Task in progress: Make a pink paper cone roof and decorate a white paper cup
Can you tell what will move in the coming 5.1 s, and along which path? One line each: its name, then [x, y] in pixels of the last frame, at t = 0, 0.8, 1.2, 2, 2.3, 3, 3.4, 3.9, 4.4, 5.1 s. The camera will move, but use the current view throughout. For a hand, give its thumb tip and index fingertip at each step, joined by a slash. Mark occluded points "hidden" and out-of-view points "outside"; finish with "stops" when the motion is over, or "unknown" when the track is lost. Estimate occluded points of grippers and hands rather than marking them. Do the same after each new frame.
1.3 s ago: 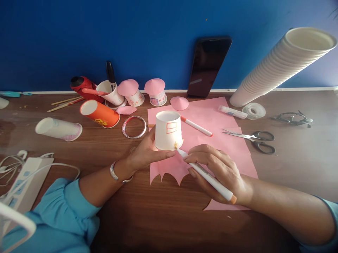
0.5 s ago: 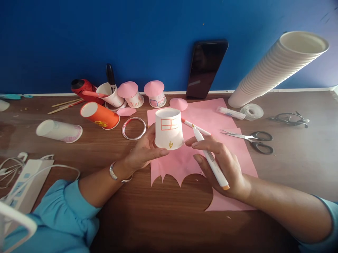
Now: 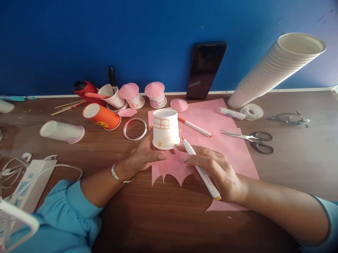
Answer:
white paper cup with window drawings: [166, 129] [168, 129] [166, 136] [170, 133] [168, 131] [173, 138] [170, 135] [160, 129] [168, 131] [169, 131]
white marker with orange ends: [202, 169] [203, 174] [191, 183] [212, 175] [211, 180] [215, 172] [213, 173] [213, 183] [208, 176] [208, 172]
left hand: [167, 155]/[172, 126] [164, 146]/[174, 125] [169, 159]/[182, 133] [178, 157]/[170, 135] [179, 154]/[174, 136] [163, 141]/[160, 126] [173, 146]/[159, 125] [162, 150]/[162, 143] [173, 151]/[170, 137] [173, 152]/[171, 139]
right hand: [194, 170]/[184, 163] [200, 179]/[184, 172] [185, 186]/[178, 183] [199, 176]/[185, 162] [195, 175]/[186, 167] [205, 171]/[193, 170] [205, 173]/[192, 173] [203, 188]/[186, 167] [194, 172]/[185, 163] [192, 168]/[185, 158]

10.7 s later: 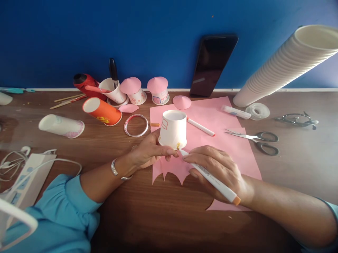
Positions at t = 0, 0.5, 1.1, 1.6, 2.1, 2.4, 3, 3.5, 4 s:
white paper cup with window drawings: [173, 129] [172, 130] [178, 141] [183, 135] [178, 133] [171, 128] [174, 130] stops
white marker with orange ends: [209, 176] [227, 170] [213, 144] [213, 139] [226, 146] [235, 182] [219, 175] [214, 174] [213, 173]
left hand: [177, 153]/[176, 139] [174, 153]/[176, 141] [170, 162]/[177, 158] [183, 166]/[180, 128] [179, 156]/[181, 129] [171, 149]/[175, 128] [176, 152]/[179, 128] [177, 150]/[181, 129] [178, 152]/[182, 131]
right hand: [192, 168]/[185, 161] [205, 167]/[196, 161] [186, 165]/[197, 133] [194, 149]/[196, 130] [196, 159]/[205, 133] [214, 178]/[197, 157] [199, 163]/[196, 162] stops

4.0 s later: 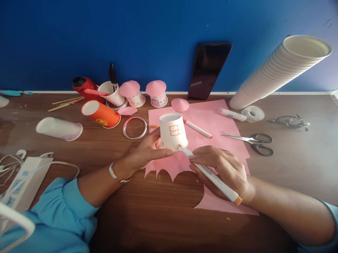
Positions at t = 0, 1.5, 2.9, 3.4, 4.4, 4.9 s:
white marker with orange ends: [210, 174] [210, 179] [212, 178] [212, 180] stops

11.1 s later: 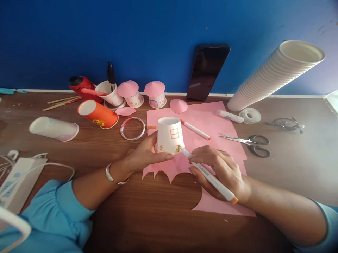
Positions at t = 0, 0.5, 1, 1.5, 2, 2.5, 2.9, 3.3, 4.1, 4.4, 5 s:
white paper cup with window drawings: [170, 136] [170, 136] [170, 136] [170, 136] [170, 135] [168, 135] [174, 141] stops
white marker with orange ends: [209, 175] [208, 173] [208, 176] [209, 175] [210, 172] [209, 176] [203, 190] [200, 186] [198, 182] [199, 183] [214, 174]
left hand: [175, 157]/[176, 138] [174, 157]/[176, 138] [174, 157]/[176, 138] [173, 156]/[175, 137] [174, 156]/[175, 135] [176, 155]/[173, 134] [184, 162]/[173, 144] [184, 158]/[173, 141] [185, 158]/[174, 145] [185, 158]/[174, 145] [185, 159]/[174, 140]
right hand: [194, 165]/[190, 163] [194, 162]/[192, 161] [193, 165]/[191, 163] [194, 165]/[192, 164] [195, 166]/[193, 161] [193, 170]/[191, 165] [188, 181]/[184, 178] [187, 177]/[181, 174] [187, 174]/[178, 169] [186, 174]/[179, 170] [199, 172]/[188, 169]

